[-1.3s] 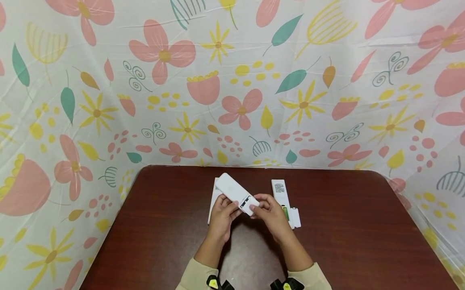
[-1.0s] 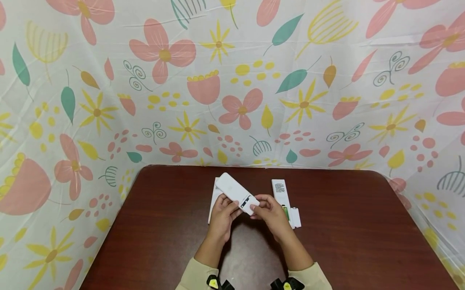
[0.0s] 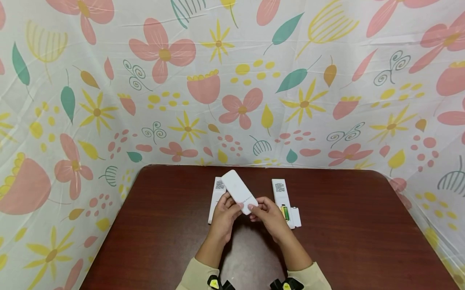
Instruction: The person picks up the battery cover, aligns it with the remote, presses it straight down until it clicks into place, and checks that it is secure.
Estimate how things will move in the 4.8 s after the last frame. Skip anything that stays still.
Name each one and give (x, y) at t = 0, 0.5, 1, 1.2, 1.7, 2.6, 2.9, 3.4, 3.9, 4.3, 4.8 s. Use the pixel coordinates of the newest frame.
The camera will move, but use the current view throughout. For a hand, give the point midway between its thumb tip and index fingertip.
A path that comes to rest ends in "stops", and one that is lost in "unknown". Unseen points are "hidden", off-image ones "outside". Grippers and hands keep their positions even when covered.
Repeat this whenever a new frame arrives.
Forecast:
short rounded white remote: (239, 192) (239, 192) (240, 191) (241, 191) (241, 191) (243, 192) (243, 192) (243, 193) (243, 193) (244, 194) (251, 193)
right hand: (258, 205) (256, 200) (252, 203) (252, 203) (254, 204) (253, 204) (253, 205) (253, 205) (258, 197) (260, 196) (264, 196)

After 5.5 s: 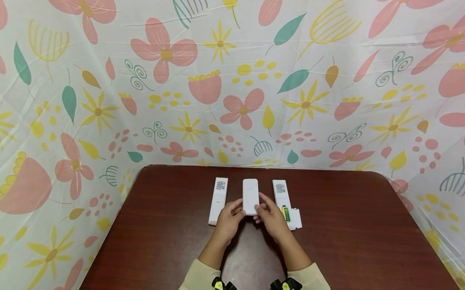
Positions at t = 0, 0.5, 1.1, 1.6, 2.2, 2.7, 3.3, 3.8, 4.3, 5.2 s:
left hand: (252, 205) (251, 207) (252, 208) (252, 209) (250, 208) (250, 209) (251, 206) (252, 205) (256, 206) (269, 209)
right hand: (264, 199) (264, 201) (263, 203) (262, 206) (262, 209) (263, 209) (262, 208) (262, 206) (266, 202) (283, 200)

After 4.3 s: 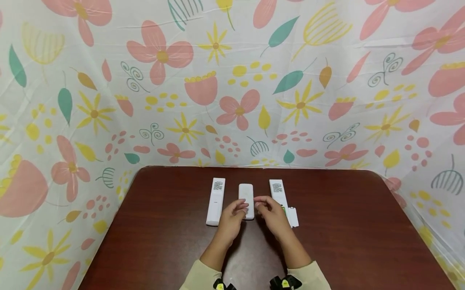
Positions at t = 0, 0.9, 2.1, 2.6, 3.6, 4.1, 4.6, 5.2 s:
left hand: (253, 205) (266, 208) (279, 217) (286, 221) (284, 217) (284, 215) (285, 214) (283, 210)
right hand: (263, 202) (279, 199) (302, 209) (302, 211) (300, 213) (300, 213) (299, 213) (297, 208)

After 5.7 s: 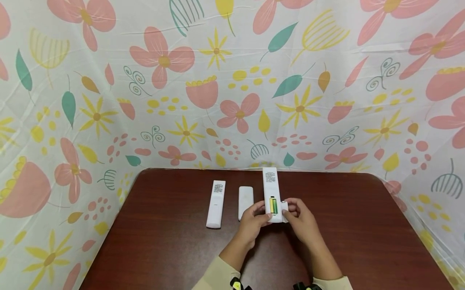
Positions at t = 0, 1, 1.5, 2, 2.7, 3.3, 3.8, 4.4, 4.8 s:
long white remote with printed label: (272, 195) (259, 191) (259, 190) (259, 190) (259, 192) (262, 193) stops
white battery cover with tabs: (284, 208) (267, 201) (262, 201) (261, 201) (260, 203) hidden hidden hidden hidden
left hand: (277, 208) (264, 206) (263, 205) (262, 205) (263, 206) (264, 207) stops
right hand: (292, 205) (276, 195) (271, 196) (269, 197) (267, 199) (274, 191) (272, 193) stops

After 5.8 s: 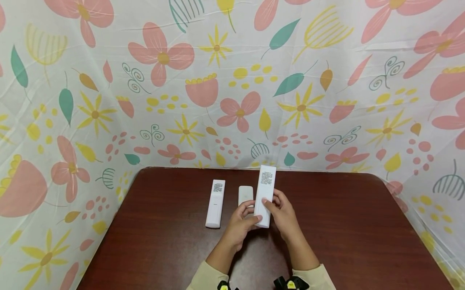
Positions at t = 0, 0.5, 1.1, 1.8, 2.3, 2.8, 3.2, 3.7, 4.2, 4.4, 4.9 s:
long white remote with printed label: (264, 196) (265, 197) (268, 195) (274, 196) (277, 198) (275, 200) (276, 203) stops
left hand: (267, 209) (268, 209) (270, 209) (273, 213) (276, 218) (278, 221) (280, 223) stops
right hand: (272, 195) (272, 194) (277, 193) (284, 192) (287, 193) (286, 197) (287, 199) (287, 201) (287, 202) stops

